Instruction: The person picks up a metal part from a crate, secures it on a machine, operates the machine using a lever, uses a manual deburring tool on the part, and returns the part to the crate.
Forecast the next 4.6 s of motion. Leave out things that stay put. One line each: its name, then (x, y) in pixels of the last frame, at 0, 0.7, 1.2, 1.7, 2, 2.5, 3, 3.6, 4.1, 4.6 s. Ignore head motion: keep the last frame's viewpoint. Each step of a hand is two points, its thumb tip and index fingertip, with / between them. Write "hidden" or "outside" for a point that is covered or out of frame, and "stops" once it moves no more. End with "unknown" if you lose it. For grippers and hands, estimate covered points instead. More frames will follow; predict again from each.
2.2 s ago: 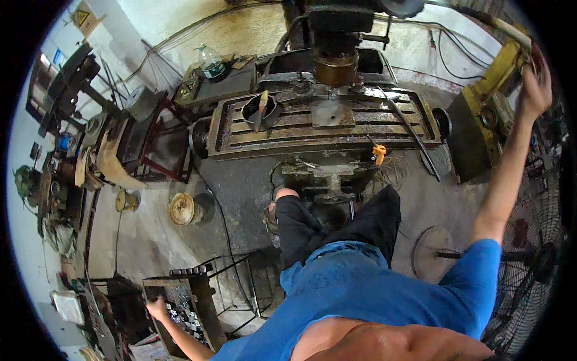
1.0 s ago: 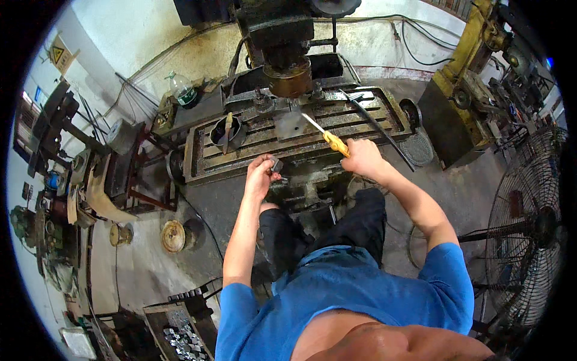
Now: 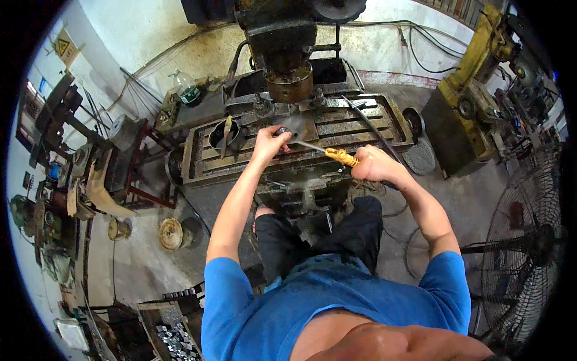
orange air blow gun with metal nozzle: (339, 155) (347, 167) stops
machine feed lever with taped handle: hidden hidden hidden (439, 0) (427, 38) (426, 47) (422, 58) (412, 58) (425, 75) (415, 70)
small square metal part: (284, 134) (290, 130) (295, 113) (290, 114) (291, 113) (291, 113) (290, 113) (266, 138) (154, 301) hidden
left hand: (291, 135)/(286, 128) (288, 134)/(288, 123) (294, 119)/(288, 111) (292, 118)/(284, 115) (294, 118)/(284, 119) (294, 117)/(284, 118) (294, 118)/(286, 117) (272, 143)/(267, 133) (156, 299)/(152, 297) (183, 331)/(176, 332)
right hand: (359, 169)/(362, 166) (355, 175)/(356, 169) (390, 175)/(388, 161) (504, 19)/outside (485, 82)/(472, 59) (474, 88)/(464, 66) (462, 105)/(458, 86) (455, 105)/(452, 86) (463, 99)/(455, 82) (458, 101)/(450, 84)

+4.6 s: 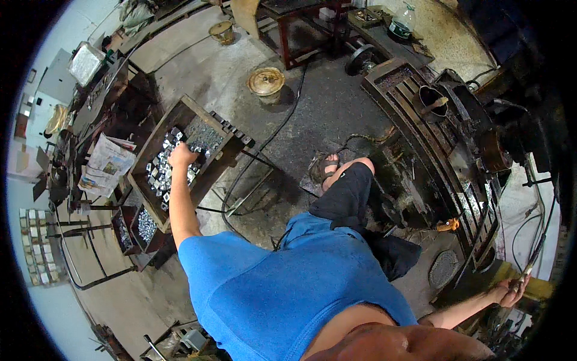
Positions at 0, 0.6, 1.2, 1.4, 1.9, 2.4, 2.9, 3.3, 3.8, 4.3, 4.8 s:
orange air blow gun with metal nozzle: (449, 225) (449, 225) (449, 225) (449, 225) (446, 223) (466, 233) (347, 169) (346, 170) (349, 170) (427, 183) (466, 190)
small square metal part: (192, 150) (183, 118) (312, 74) (322, 80) (303, 82) (302, 78) (315, 117) (301, 124) (311, 125) (325, 118) (403, 139)
left hand: (193, 155)/(185, 149) (178, 113)/(184, 116) (308, 68)/(311, 72) (320, 73)/(322, 75) (302, 71)/(305, 74) (307, 81)/(308, 77) (313, 108)/(313, 109) (307, 122)/(302, 121) (304, 115)/(311, 121) (324, 109)/(326, 113) (400, 133)/(394, 132)

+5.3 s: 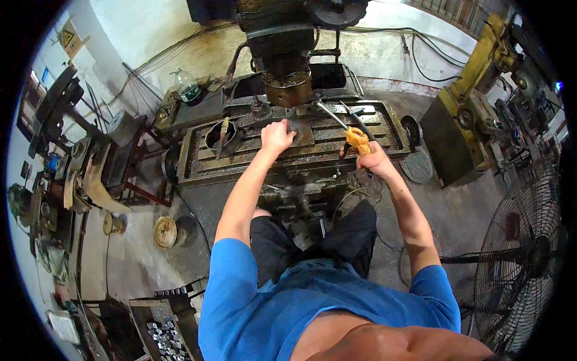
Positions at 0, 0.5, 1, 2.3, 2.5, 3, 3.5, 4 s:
orange air blow gun with metal nozzle: (356, 139) (342, 171) stops
machine feed lever with taped handle: hidden hidden hidden (439, 65) (434, 68) (433, 63) (434, 67) (430, 76)
wooden-handled oil brush: (223, 135) (223, 135) (223, 135) (223, 135) (223, 135) (223, 134) (271, 117) (277, 122)
small square metal part: (291, 129) (292, 124) (289, 117) (289, 118) (288, 117) hidden hidden hidden
left hand: (295, 134)/(285, 130) (292, 129)/(290, 124) (291, 123)/(283, 116) (294, 121)/(282, 123) (292, 122)/(282, 122) (227, 152)/(220, 141) (270, 120)/(269, 118) (273, 127)/(273, 125)
right hand: (358, 161)/(346, 152) (348, 178)/(350, 176) (433, 94)/(425, 76) (464, 104)/(468, 99) (457, 110)/(459, 104) (458, 105)/(460, 96) (458, 109)/(460, 104) (450, 119)/(451, 114)

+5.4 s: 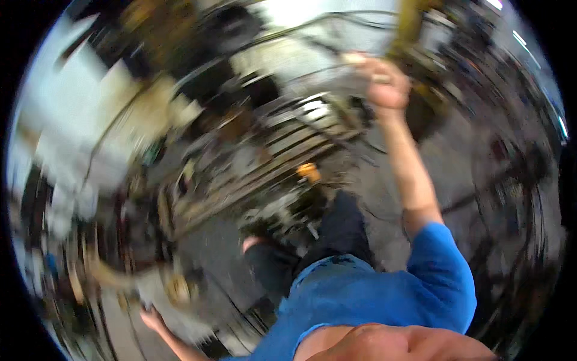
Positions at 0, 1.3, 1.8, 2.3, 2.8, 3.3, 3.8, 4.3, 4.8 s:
orange air blow gun with metal nozzle: (308, 172) (308, 172) (320, 167) (322, 160) (261, 143) (233, 265) (243, 251) (285, 142) (311, 167)
machine feed lever with taped handle: (347, 56) (354, 11) outside stops
small square metal part: hidden hidden (164, 349) (162, 302) (164, 297) (197, 280) (201, 265) (245, 163) (256, 150)
left hand: (150, 302)/(141, 301) outside (163, 350)/(160, 348) (156, 303)/(156, 303) (160, 300)/(159, 296) (199, 283)/(190, 278) (206, 267)/(197, 261) (245, 171)/(243, 163) (260, 154)/(251, 151)
right hand: (365, 69)/(363, 63) outside (329, 175)/(326, 171) (323, 180)/(308, 164) (273, 150)/(278, 144) (257, 264)/(256, 254) (270, 250)/(269, 238) (304, 153)/(305, 149) (318, 175)/(317, 171)

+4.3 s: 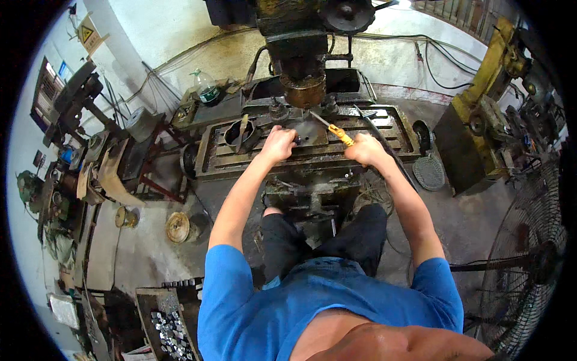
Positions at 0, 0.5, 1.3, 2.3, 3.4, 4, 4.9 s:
orange air blow gun with metal nozzle: (340, 134) (353, 168) stops
machine feed lever with taped handle: outside outside outside (427, 53) (432, 67) (437, 63) (432, 75)
wooden-handled oil brush: (242, 131) (242, 131) (242, 131) (242, 131) (242, 131) (249, 127) (296, 121)
small square metal part: (296, 139) (310, 132) (308, 117) (306, 118) hidden hidden hidden
left hand: (293, 146)/(293, 138) (312, 136)/(304, 130) (308, 122)/(300, 118) (309, 123)/(298, 124) (279, 123)/(270, 112) (244, 137)/(244, 132) (290, 124)/(291, 122)
right hand: (354, 152)/(356, 149) (356, 178)/(356, 175) (493, 18)/outside (476, 89)/(466, 72) (463, 109)/(459, 88) (466, 98)/(462, 79) (458, 114)/(454, 99)

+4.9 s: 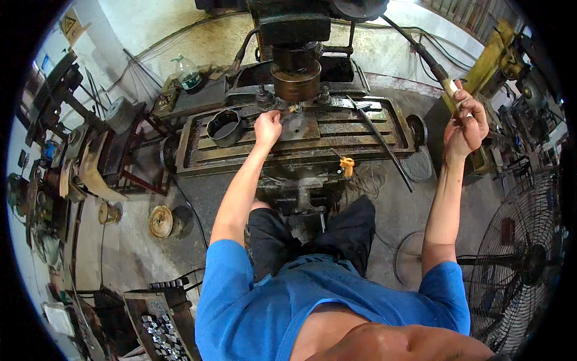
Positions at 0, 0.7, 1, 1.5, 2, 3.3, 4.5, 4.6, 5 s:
orange air blow gun with metal nozzle: (347, 166) (347, 166) (347, 166) (347, 166) (347, 166) (348, 165) (328, 133) (298, 173) (239, 236)
machine feed lever with taped handle: (440, 74) (433, 84) (431, 84) (439, 76) (452, 61) (462, 2) (462, 2) hidden hidden
wooden-handled oil brush: (284, 112) (287, 116) (290, 116) (297, 116) (298, 111) (227, 117) (222, 124) stops
left hand: (278, 115)/(278, 112) (277, 120)/(277, 118) (277, 123)/(277, 120) (286, 126)/(286, 120) (286, 122)/(287, 117) (224, 132)/(224, 125) (194, 211)/(191, 203) (213, 205)/(211, 196) (201, 220)/(200, 210)
right hand: (466, 118)/(464, 103) (453, 126)/(450, 113) (451, 128)/(449, 114) (462, 116)/(461, 102) (483, 93)/(478, 78) (345, 175)/(343, 171) (336, 154)/(344, 151) (323, 184)/(330, 178) (265, 235)/(270, 226)

